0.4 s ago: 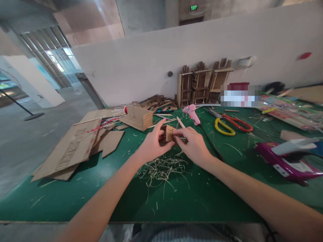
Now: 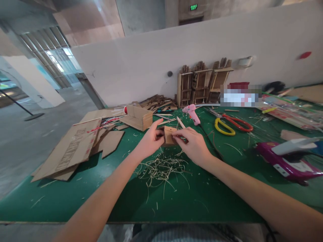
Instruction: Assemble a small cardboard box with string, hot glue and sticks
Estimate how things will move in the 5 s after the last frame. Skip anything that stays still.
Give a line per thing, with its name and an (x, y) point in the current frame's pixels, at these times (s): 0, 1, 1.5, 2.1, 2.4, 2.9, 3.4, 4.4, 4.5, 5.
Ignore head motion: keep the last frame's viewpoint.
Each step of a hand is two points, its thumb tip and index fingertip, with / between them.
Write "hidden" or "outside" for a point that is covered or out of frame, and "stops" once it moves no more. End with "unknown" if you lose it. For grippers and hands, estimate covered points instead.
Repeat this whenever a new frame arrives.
small cardboard box: (170, 136) (169, 135) (161, 132) (161, 133) (164, 136) (164, 138) (166, 141) (167, 138) (167, 140) (167, 145)
left hand: (167, 137)/(164, 120) (164, 138)/(167, 123) (164, 139)/(169, 126) (169, 138)/(173, 131) (167, 137)/(174, 132) (168, 135)/(172, 131) (171, 139)/(176, 137) (168, 139)/(171, 131) (167, 140)/(173, 131) (168, 136)/(172, 137)
right hand: (177, 137)/(172, 136) (169, 145)/(169, 135) (171, 141)/(168, 132) (173, 139)/(169, 128) (173, 139)/(170, 129) (174, 139)/(169, 130) (174, 141)/(167, 136) (176, 138)/(171, 129) (175, 139)/(169, 130) (174, 138)/(168, 132)

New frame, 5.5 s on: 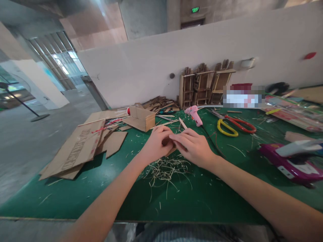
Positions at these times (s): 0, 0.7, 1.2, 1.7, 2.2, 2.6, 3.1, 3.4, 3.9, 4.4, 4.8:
thin red string: hidden (176, 138) (176, 136) (174, 137) (173, 137) (172, 137) (170, 135) (170, 134) (175, 136) stops
left hand: (172, 141)/(175, 142) (172, 138)/(176, 141) (173, 140)/(177, 137) (170, 137)/(173, 135) (172, 139)/(173, 140) (165, 134)/(168, 136) (162, 133)/(164, 137) (162, 133)/(163, 135) (172, 135)/(174, 136) (174, 136)/(175, 136) (172, 133)/(171, 137)
right hand: (177, 143)/(168, 138) (176, 135)/(177, 127) (176, 137)/(177, 128) (177, 140)/(174, 129) (175, 137)/(175, 130) (180, 137)/(178, 130) (182, 135)/(177, 130) (182, 135)/(179, 125) (180, 136)/(172, 131) (179, 137)/(174, 133) (181, 138)/(175, 133)

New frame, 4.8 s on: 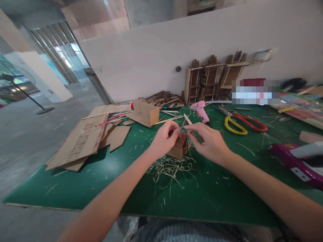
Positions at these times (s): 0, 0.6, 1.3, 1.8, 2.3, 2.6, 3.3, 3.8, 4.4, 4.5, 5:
left hand: (181, 129)/(180, 132) (177, 130)/(179, 132) (185, 138)/(184, 139) (183, 136)/(185, 137) (183, 138)/(184, 137) stops
right hand: (190, 134)/(184, 129) (191, 136)/(189, 135) (188, 136)/(183, 134) (190, 138)/(189, 131) (189, 139)/(184, 123) (188, 139)/(183, 129) (187, 136)/(184, 127) (186, 137)/(185, 129) (185, 139)/(184, 131) stops

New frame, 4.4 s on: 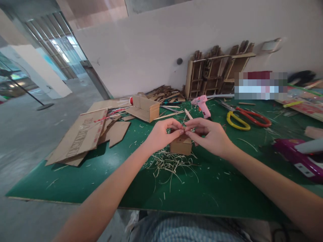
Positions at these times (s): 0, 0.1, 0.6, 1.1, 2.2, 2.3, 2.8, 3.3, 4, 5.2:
left hand: (185, 130)/(183, 131) (184, 131)/(183, 131) (184, 131)/(183, 131) (182, 132)/(183, 130) (183, 134)/(181, 130) (182, 133)/(180, 129) (180, 134)/(182, 130) (174, 133)/(182, 130) (173, 132)/(179, 133) (180, 135)/(182, 136)
right hand: (186, 133)/(185, 125) (187, 132)/(185, 126) (186, 134)/(184, 127) (190, 132)/(186, 130) (188, 133)/(179, 129) (188, 132)/(183, 132) (188, 131)/(182, 123) (188, 131)/(184, 124) (192, 132)/(186, 125) (186, 135)/(182, 125)

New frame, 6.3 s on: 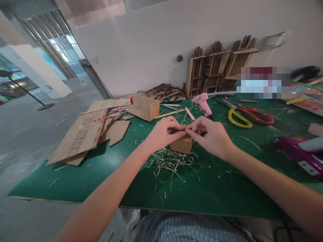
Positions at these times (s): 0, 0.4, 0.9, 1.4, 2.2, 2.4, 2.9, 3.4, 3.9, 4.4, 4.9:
small cardboard box: (181, 143) (181, 142) (180, 141) (180, 140) (180, 139) (180, 139) (179, 138) (183, 135) stops
left hand: (187, 133)/(187, 133) (185, 131)/(184, 134) (184, 133)/(185, 134) (179, 134)/(180, 134) (175, 132)/(176, 133) (176, 131)/(177, 134) (175, 127)/(172, 134) (176, 126)/(174, 131) (180, 124)/(183, 127) (178, 125)/(179, 129) (176, 126)/(178, 131)
right hand: (187, 131)/(194, 133) (186, 129)/(196, 132) (184, 129)/(197, 132) (187, 129)/(198, 133) (189, 131)/(187, 129) (189, 129)/(187, 130) (191, 127)/(188, 129) (193, 124)/(191, 124) (197, 122)/(193, 124) (198, 124)/(194, 127) (200, 124)/(196, 127)

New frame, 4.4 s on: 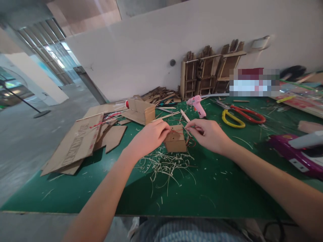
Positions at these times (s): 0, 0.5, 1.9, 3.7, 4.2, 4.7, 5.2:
pink hot glue gun: (196, 104) (196, 104) (196, 104) (200, 95) (208, 104) (194, 115) (194, 115)
left hand: (168, 131)/(170, 134) (167, 132)/(169, 136) (178, 138)/(179, 132) (178, 144)/(179, 133) (176, 145)/(172, 127) (174, 146)/(170, 129) (173, 146)/(177, 131)
right hand: (188, 129)/(186, 131) (190, 128)/(187, 131) (191, 123)/(187, 121) (199, 96)/(198, 94) (202, 107)/(201, 112) (186, 133)/(188, 114) (185, 130)/(188, 113)

